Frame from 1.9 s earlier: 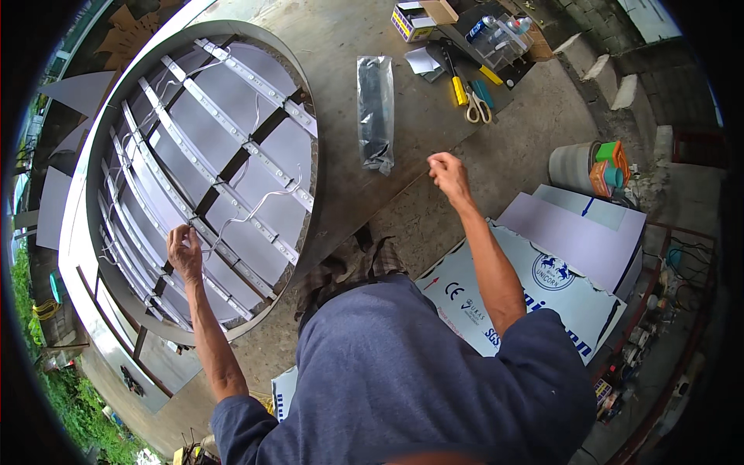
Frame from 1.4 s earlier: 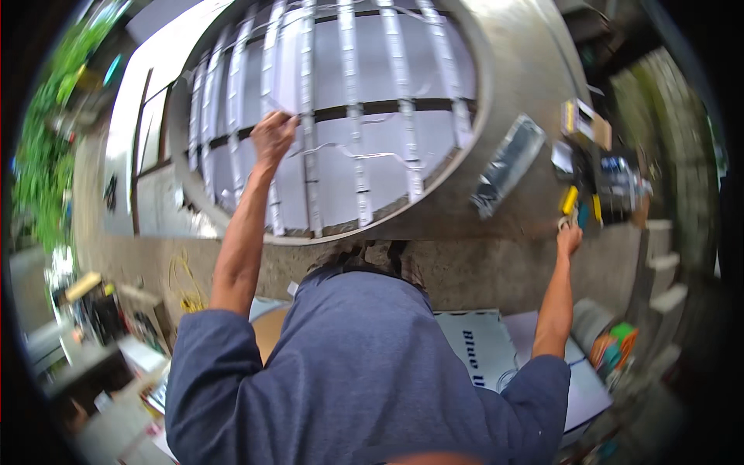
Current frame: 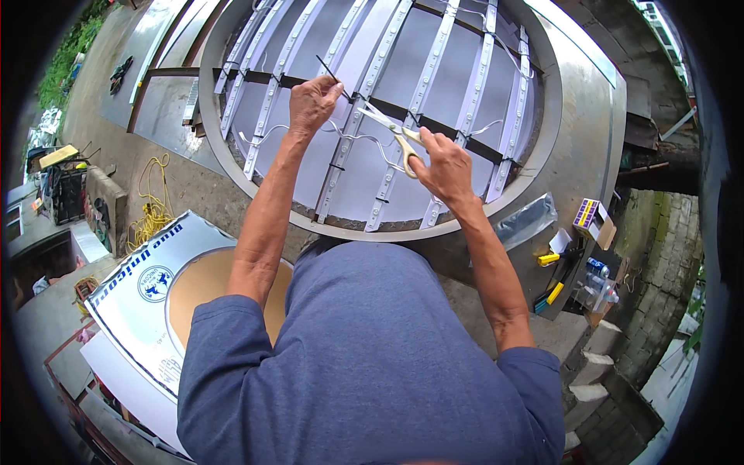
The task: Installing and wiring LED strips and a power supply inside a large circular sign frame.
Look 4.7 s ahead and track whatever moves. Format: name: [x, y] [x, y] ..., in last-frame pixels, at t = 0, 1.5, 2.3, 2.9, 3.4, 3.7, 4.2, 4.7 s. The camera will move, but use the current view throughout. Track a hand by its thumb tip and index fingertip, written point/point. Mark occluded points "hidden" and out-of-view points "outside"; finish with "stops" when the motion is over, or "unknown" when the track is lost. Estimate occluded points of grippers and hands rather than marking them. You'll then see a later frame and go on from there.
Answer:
cream-handled scissors: [398, 134] [436, 87] [427, 2] [422, 0] [407, 0] [408, 1] outside [607, 168]
black zip tie: [334, 76] [294, 48] hidden hidden hidden hidden hidden hidden
left hand: [342, 85]/[339, 83] [308, 56]/[311, 54] outside outside outside outside outside [509, 139]/[520, 141]
right hand: [415, 162]/[425, 134] [435, 108]/[435, 92] [443, 22]/[442, 8] [436, 17]/[430, 2] [415, 18]/[417, 9] [416, 19]/[418, 10] [440, 6]/[438, 0] [593, 179]/[602, 168]

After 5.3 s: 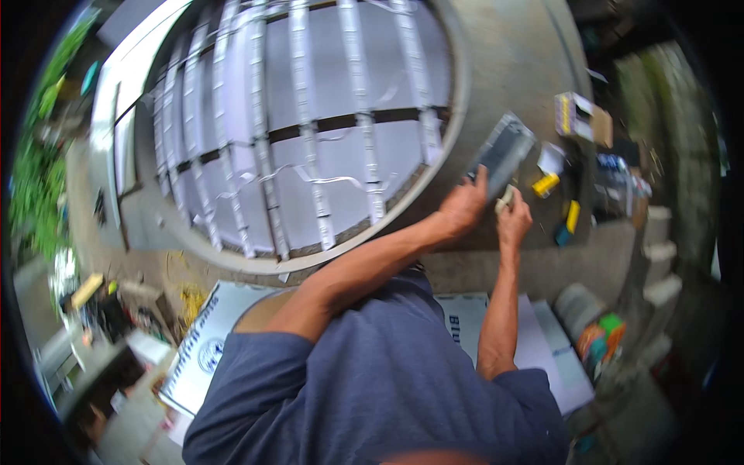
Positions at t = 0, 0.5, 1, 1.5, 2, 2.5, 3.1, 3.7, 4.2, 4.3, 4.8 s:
perforated metal power supply: [152, 208] [152, 208] [152, 208] [152, 208] [143, 209] [144, 265] [130, 262] [142, 249] [137, 243] [137, 242] [209, 120]
left hand: [475, 202]/[479, 173] [310, 163]/[299, 150] [205, 214]/[213, 209] [178, 198]/[163, 206] [181, 206]/[174, 212] [191, 262]/[185, 265] [190, 268]/[172, 265] [196, 267]/[173, 245] [197, 260]/[172, 237] [196, 256]/[173, 233] [244, 155]/[237, 135]
right hand: [505, 204]/[514, 189] [500, 190]/[505, 178] [466, 158]/[468, 153] [359, 193]/[360, 181] [273, 221]/[269, 211] [206, 237]/[201, 230] [171, 265]/[165, 241] [179, 207]/[175, 199] [179, 219]/[174, 208] [180, 226]/[177, 213] [250, 107]/[251, 98]

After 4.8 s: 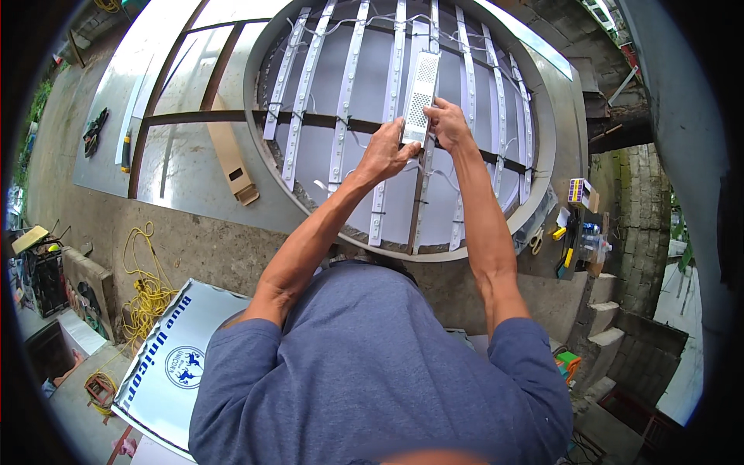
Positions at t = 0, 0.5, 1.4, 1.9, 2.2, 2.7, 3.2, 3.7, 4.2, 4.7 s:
perforated metal power supply: [421, 98] [421, 76] [433, 78] [435, 76] [431, 74] [439, 79] [435, 76] [435, 80] [444, 75] [445, 84]
left hand: [418, 145]/[408, 123] [412, 124]/[403, 110] [412, 104]/[399, 104] [417, 99]/[402, 107] [419, 94]/[401, 103] [424, 101]/[401, 107] [415, 94]/[387, 94] [394, 88]/[365, 87] [397, 92]/[369, 96] [393, 91]/[382, 85]
right hand: [422, 106]/[417, 99] [420, 92]/[422, 89] [421, 137]/[424, 123] [417, 137]/[421, 120] [435, 130]/[436, 118] [462, 151]/[463, 141] [520, 244]/[520, 238] [516, 250]/[513, 248] [515, 245]/[513, 245] [512, 244]/[514, 243]

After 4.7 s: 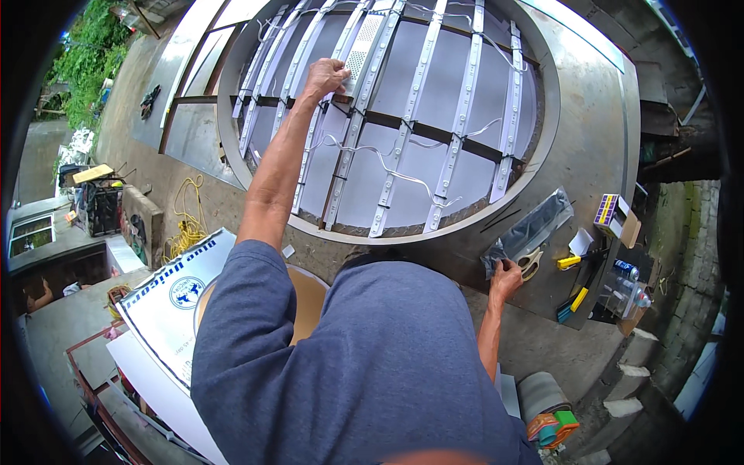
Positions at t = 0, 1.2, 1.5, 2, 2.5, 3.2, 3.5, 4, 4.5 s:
long black zip tie: hidden hidden hidden hidden hidden hidden [507, 269] [511, 283] [572, 269]
left hand: [349, 70]/[345, 66] [359, 76]/[349, 72] [360, 78]/[350, 74] [364, 76]/[354, 74] [363, 76]/[354, 73] [349, 73]/[350, 68] [350, 74]/[350, 69] [348, 73]/[349, 67] [397, 101]/[402, 98]
right hand: [501, 260]/[506, 260] [509, 271]/[512, 272] [511, 269]/[511, 270] [518, 270]/[515, 269] [504, 265]/[506, 265] [504, 269]/[506, 269] [509, 270]/[509, 271] [517, 295]/[514, 297] [585, 271]/[585, 269]

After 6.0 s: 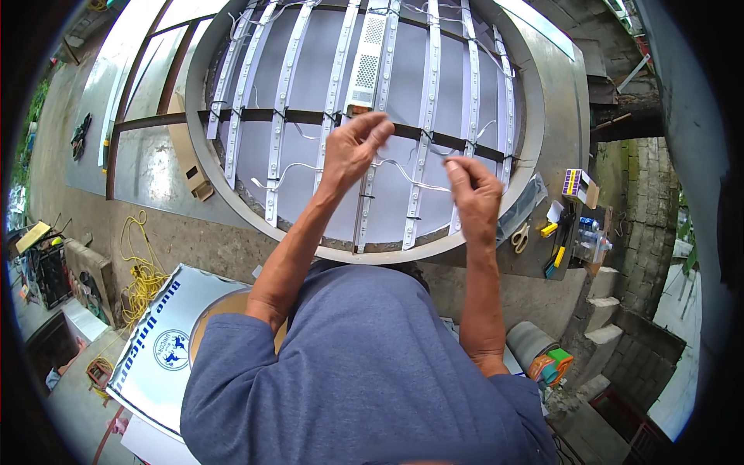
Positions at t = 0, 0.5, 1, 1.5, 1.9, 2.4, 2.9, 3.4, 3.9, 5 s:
long black zip tie: [418, 142] [434, 90] [433, 93] [415, 91] [403, 83] [400, 89] [407, 86] [406, 83] [406, 84] [384, 84]
left hand: [389, 127]/[385, 124] [360, 101]/[346, 81] [362, 105]/[350, 85] [371, 111]/[353, 84] [354, 95]/[345, 80] [339, 76]/[349, 67] [344, 79]/[346, 79] [320, 52]/[321, 56] [323, 63]/[340, 83] [343, 72]/[342, 70]
right hand: [450, 165]/[445, 164] [472, 117]/[469, 119] [481, 112]/[478, 114] [461, 98]/[460, 101] [433, 83]/[432, 84] [428, 101]/[421, 103] [443, 92]/[437, 94] [445, 87]/[436, 86] [443, 89]/[435, 87] [403, 87]/[393, 85]

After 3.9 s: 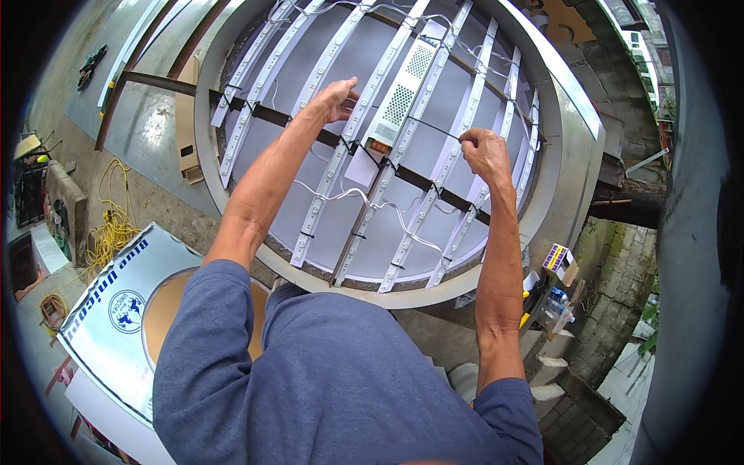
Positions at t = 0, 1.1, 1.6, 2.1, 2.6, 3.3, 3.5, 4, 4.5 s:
long black zip tie: [434, 128] [412, 122] [411, 123] [422, 101] [407, 99] [390, 96] [382, 102] [389, 97] [397, 90]
left hand: [356, 74]/[365, 99] [373, 89]/[372, 86] [380, 97]/[386, 95] [380, 101]/[387, 99] [382, 96]/[390, 90] [379, 96]/[387, 89] [381, 97]/[389, 90] [376, 101]/[383, 93] [373, 98]/[371, 87]
right hand: [468, 146]/[461, 140] [430, 133]/[421, 126] [426, 122]/[417, 120] [420, 103]/[412, 102] [400, 102]/[399, 97] [387, 97]/[386, 93] [386, 98]/[388, 98] [388, 95]/[390, 94] [411, 95]/[412, 91]

